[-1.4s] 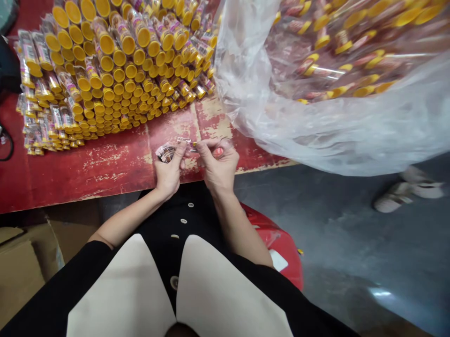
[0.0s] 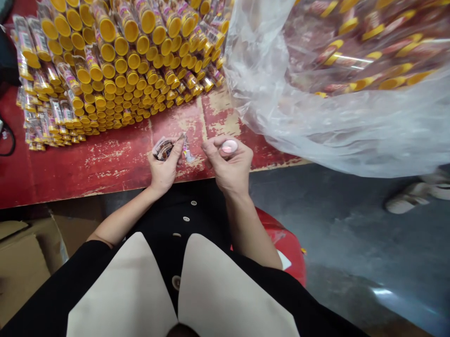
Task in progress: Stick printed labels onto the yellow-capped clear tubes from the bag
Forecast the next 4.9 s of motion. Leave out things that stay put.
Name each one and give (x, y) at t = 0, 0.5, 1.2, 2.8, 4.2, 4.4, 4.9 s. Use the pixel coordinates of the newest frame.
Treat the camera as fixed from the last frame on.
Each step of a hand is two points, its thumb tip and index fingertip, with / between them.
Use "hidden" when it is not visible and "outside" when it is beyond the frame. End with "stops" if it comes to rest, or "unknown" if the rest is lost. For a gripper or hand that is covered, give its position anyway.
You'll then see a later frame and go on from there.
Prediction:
stack of printed label sleeves: (163, 148) (158, 147) (165, 149) (129, 161) (166, 142) (164, 145) (153, 141)
yellow-capped clear tube: (228, 148) (221, 149) (208, 160) (144, 149) hidden hidden hidden
yellow-capped clear tube: hidden hidden hidden hidden (204, 136) (206, 142) (223, 130)
left hand: (183, 140)/(178, 143) (177, 132)/(174, 147) (192, 142)/(183, 141) (148, 152)/(134, 132) (175, 122)/(181, 124) (181, 131)/(179, 134) (169, 121)/(169, 139)
right hand: (197, 150)/(200, 149) (206, 146)/(205, 142) (204, 165)/(208, 154) (195, 169)/(203, 151) (198, 129)/(205, 133) (187, 142)/(186, 142) (210, 128)/(201, 129)

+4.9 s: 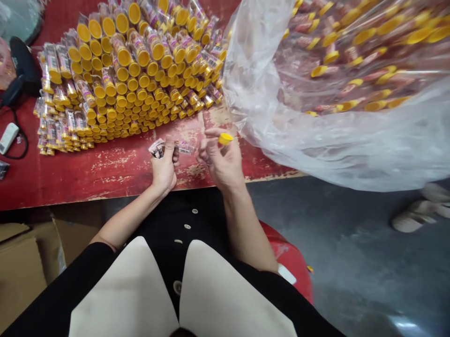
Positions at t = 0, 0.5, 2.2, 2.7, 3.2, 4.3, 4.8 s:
stack of printed label sleeves: (159, 149) (166, 152) (42, 117) (44, 116) (170, 140) (181, 160) (180, 163)
yellow-capped clear tube: (224, 141) (223, 156) (54, 111) hidden hidden hidden hidden
yellow-capped clear tube: hidden hidden hidden hidden (262, 113) (235, 158) (211, 172)
left hand: (175, 131)/(174, 148) (182, 135)/(181, 153) (60, 108)/(57, 110) (50, 92)/(59, 91) (180, 126)/(182, 128) (199, 146)/(195, 152) (204, 158)/(200, 158)
right hand: (212, 139)/(204, 140) (215, 162)/(224, 146) (200, 176)/(199, 167) (287, 103)/(280, 96) (239, 113)/(239, 108) (228, 164)/(242, 140) (213, 184)/(218, 169)

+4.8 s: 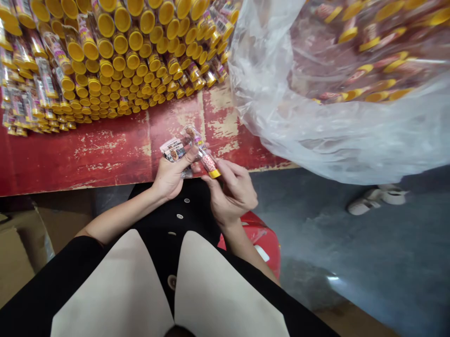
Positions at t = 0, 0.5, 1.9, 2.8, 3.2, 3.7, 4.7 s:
stack of printed label sleeves: (174, 151) (171, 159) (43, 119) (152, 147) (156, 149) (160, 150) (163, 149)
yellow-capped clear tube: (207, 162) (193, 151) hidden hidden hidden hidden hidden
yellow-capped clear tube: hidden hidden hidden (205, 147) (218, 145) (224, 146) hidden
left hand: (202, 147)/(197, 145) (200, 162)/(191, 160) (52, 102)/(37, 74) (173, 132)/(165, 143) (174, 133)/(171, 142) (178, 134)/(177, 145) (180, 137)/(176, 148)
right hand: (208, 175)/(216, 160) (204, 164)/(207, 154) (339, 59)/(348, 41) (185, 136)/(186, 138) (225, 149)/(227, 125) (228, 151)/(235, 128) unknown

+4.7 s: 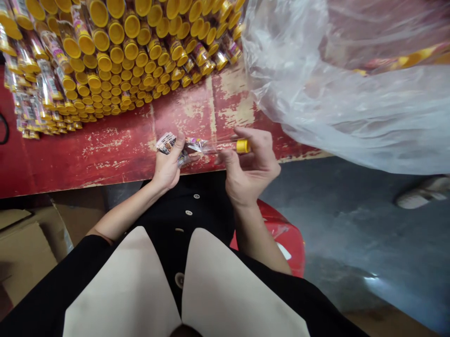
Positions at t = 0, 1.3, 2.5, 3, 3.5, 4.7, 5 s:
stack of printed label sleeves: (167, 144) (176, 151) (177, 162) outside (36, 61) (188, 126) (189, 132)
yellow-capped clear tube: hidden (203, 151) (195, 155) (3, 100) hidden hidden hidden
yellow-capped clear tube: hidden hidden hidden hidden hidden outside (324, 35)
large translucent plastic bag of tubes: (359, 56) (359, 56) (359, 56) (359, 56) hidden hidden (406, 51)
left hand: (184, 130)/(181, 142) (203, 149)/(196, 154) (205, 168)/(197, 169) (17, 97)/(17, 105) (62, 57)/(68, 60) (205, 115)/(206, 118) (201, 121)/(210, 122)

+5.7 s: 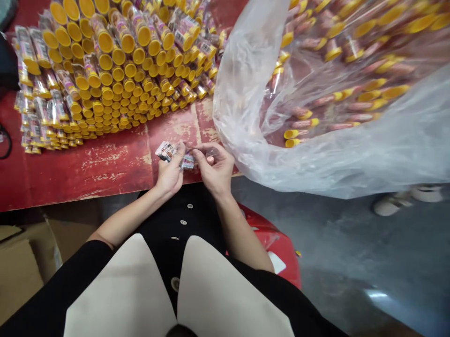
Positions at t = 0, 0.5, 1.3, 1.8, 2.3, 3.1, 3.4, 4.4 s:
stack of printed label sleeves: (167, 153) (161, 151) (170, 153) (170, 153) (163, 155) (17, 114) (40, 126) (20, 105)
yellow-capped clear tube: (211, 160) (207, 162) (211, 160) (193, 158) (179, 152) (39, 113) (55, 115) (39, 103)
left hand: (188, 143)/(181, 146) (177, 136)/(170, 147) (185, 140)/(184, 152) (189, 146)/(186, 152) (181, 148)/(178, 153) (23, 99)/(26, 108) (48, 109)/(44, 114) (26, 102)/(11, 105)
right hand: (193, 149)/(194, 150) (197, 161)/(202, 141) (208, 166)/(212, 153) (199, 168)/(195, 150) (190, 158)/(189, 152) (190, 159)/(192, 148) (179, 161)/(176, 147) (176, 166)/(172, 156)

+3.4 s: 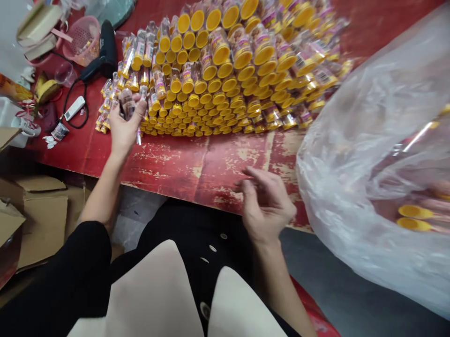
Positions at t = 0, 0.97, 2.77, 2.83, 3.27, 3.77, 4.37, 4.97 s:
stack of printed label sleeves: (127, 106) (115, 84) (243, 170) (239, 169) (257, 165) (252, 164) (256, 172) (252, 180)
yellow-capped clear tube: (141, 99) (128, 86) hidden hidden hidden hidden hidden hidden
yellow-capped clear tube: hidden hidden hidden hidden hidden (361, 199) (314, 192) (287, 189)
left hand: (142, 93)/(132, 96) (120, 82)/(110, 82) (278, 177)/(251, 180) (278, 173)/(250, 175) (303, 168)/(260, 175) (294, 166)/(255, 176) (306, 184)/(269, 181) (296, 195)/(265, 192)
right hand: (246, 184)/(250, 168) (238, 187)/(238, 175) (291, 184)/(306, 167) (284, 183)/(295, 170) outside (368, 200)/(366, 193) (313, 215)/(343, 195) (299, 207)/(311, 198)

